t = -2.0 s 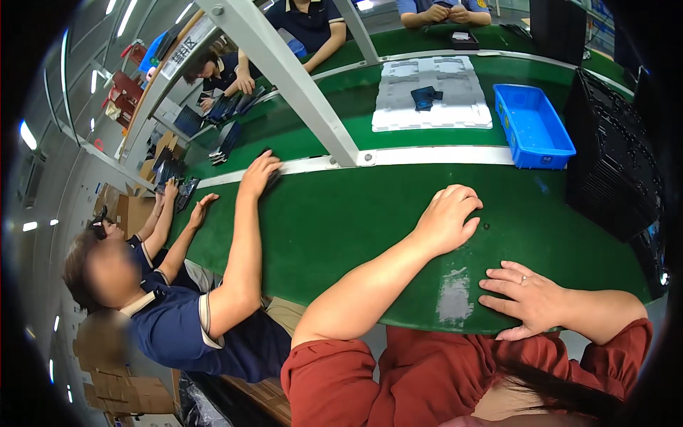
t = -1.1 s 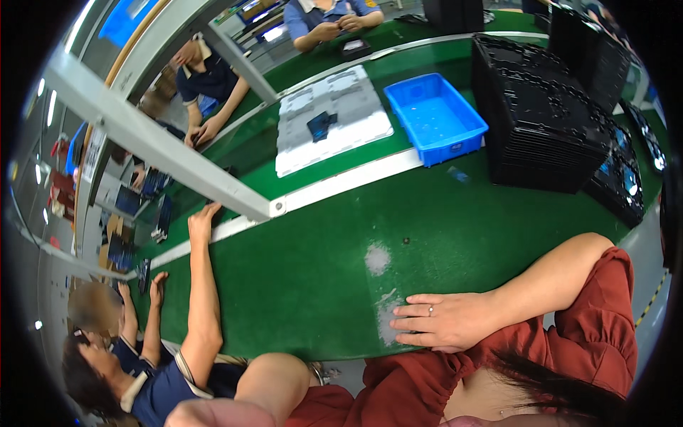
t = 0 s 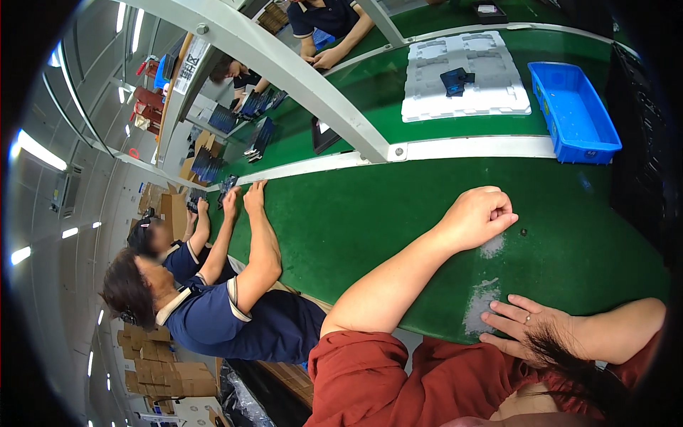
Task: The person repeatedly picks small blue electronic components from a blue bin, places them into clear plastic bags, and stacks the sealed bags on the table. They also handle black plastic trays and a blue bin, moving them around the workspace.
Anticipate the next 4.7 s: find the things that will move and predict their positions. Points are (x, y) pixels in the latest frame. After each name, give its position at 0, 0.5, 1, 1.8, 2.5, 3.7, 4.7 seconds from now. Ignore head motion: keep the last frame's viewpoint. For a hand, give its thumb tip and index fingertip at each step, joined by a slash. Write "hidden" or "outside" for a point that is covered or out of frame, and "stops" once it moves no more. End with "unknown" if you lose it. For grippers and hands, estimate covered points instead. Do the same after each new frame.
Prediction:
silver anti-static bag: hidden hidden hidden (305, 189) (550, 263) stops
silver anti-static bag: hidden hidden hidden (309, 192) (309, 192) (288, 176) (503, 239)
small black tray with white and pink cards: hidden hidden hidden (322, 191) (322, 191) (322, 191) (356, 214)
left hand: (512, 219)/(503, 216) (511, 220)/(508, 211) (506, 217)/(503, 212) (304, 190)/(282, 182) (495, 237)/(490, 222) (283, 178)/(281, 182) (350, 232)/(324, 203)

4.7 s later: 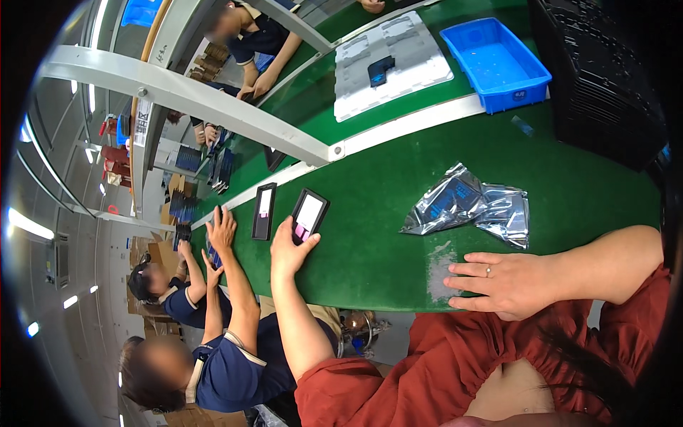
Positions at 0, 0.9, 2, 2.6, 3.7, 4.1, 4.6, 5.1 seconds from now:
silver anti-static bag: (446, 204) (446, 204) (446, 204) (446, 204) (446, 204) (457, 194) (447, 180) (500, 239)
small black tray with white and pink cards: (308, 216) (321, 208) (321, 208) hidden hidden hidden hidden hidden
small black tray with white and pink cards: (264, 210) (269, 203) (315, 202) (331, 203) (313, 202) stops
left hand: (315, 235)/(287, 215) (280, 206)/(273, 197) (326, 228)/(302, 183) (342, 226)/(328, 194) (362, 185)/(343, 166) (453, 182)/(441, 166) (432, 132)/(430, 135) (498, 198)/(492, 199)

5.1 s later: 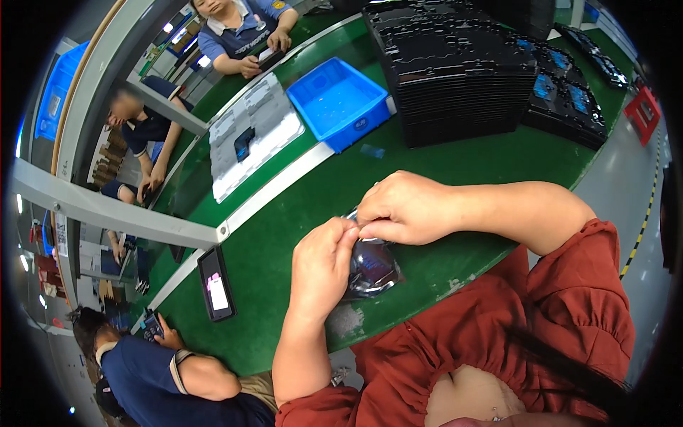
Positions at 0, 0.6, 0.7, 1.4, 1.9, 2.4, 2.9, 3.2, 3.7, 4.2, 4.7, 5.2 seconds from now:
silver anti-static bag: (365, 230) (365, 230) (365, 230) (365, 230) (365, 230) (365, 230) (365, 230) (363, 250) (363, 274) (355, 287) (300, 248) (318, 249)
silver anti-static bag: (369, 265) (359, 295) (344, 263) (309, 237) (332, 245) (316, 244) (279, 254) (265, 262) stops
blue circuit board: hidden hidden hidden hidden hidden (332, 197) (369, 193) (393, 190) stops
left hand: (355, 230)/(351, 232) (352, 238)/(356, 244) (320, 216)/(326, 226) (288, 200)/(290, 201) (308, 211)/(306, 212) (288, 204)/(291, 206) (261, 212)/(256, 201) (344, 222)/(338, 206) (358, 236)/(356, 236) (353, 236)/(357, 244) (278, 204)/(288, 209) (295, 211)/(300, 214)
right hand: (368, 240)/(369, 231) (387, 268)/(398, 254) (406, 292)/(413, 281) (336, 130)/(320, 119) (341, 233)/(336, 227) (350, 162)/(355, 171) (385, 189)/(379, 181) (356, 216)/(359, 213) (365, 245)/(373, 237) (386, 270)/(399, 257) (390, 312)/(402, 297) (371, 298)/(386, 280)

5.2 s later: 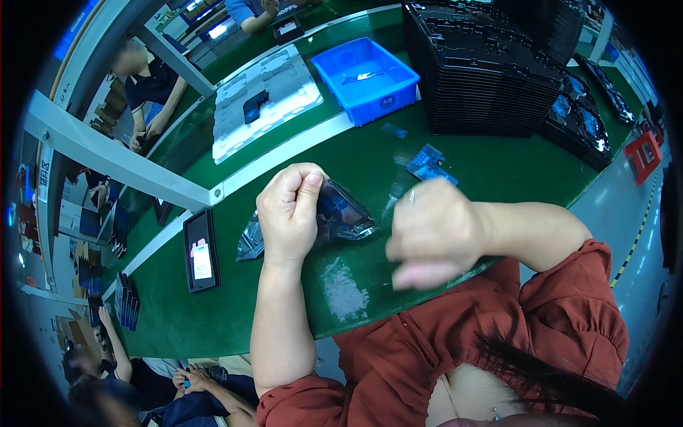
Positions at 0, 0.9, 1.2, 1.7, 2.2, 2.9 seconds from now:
silver anti-static bag: (340, 213) (364, 213) (271, 221) (275, 226) (296, 234) (343, 235)
silver anti-static bag: (251, 239) (251, 239) (254, 241) (258, 242) (279, 253) (312, 254)
blue circuit board: hidden (376, 181) (437, 173) (429, 177) (429, 177) hidden
left hand: (316, 171)/(318, 177) (337, 176)/(335, 181) (247, 185)/(246, 189) (262, 199)/(245, 197) (283, 216)/(275, 209) (320, 212)/(315, 208)
right hand: (395, 273)/(413, 254) (386, 165)/(383, 156) (415, 149)/(418, 150) (401, 166)/(398, 152) (316, 144)/(313, 141) (261, 128)/(252, 100)

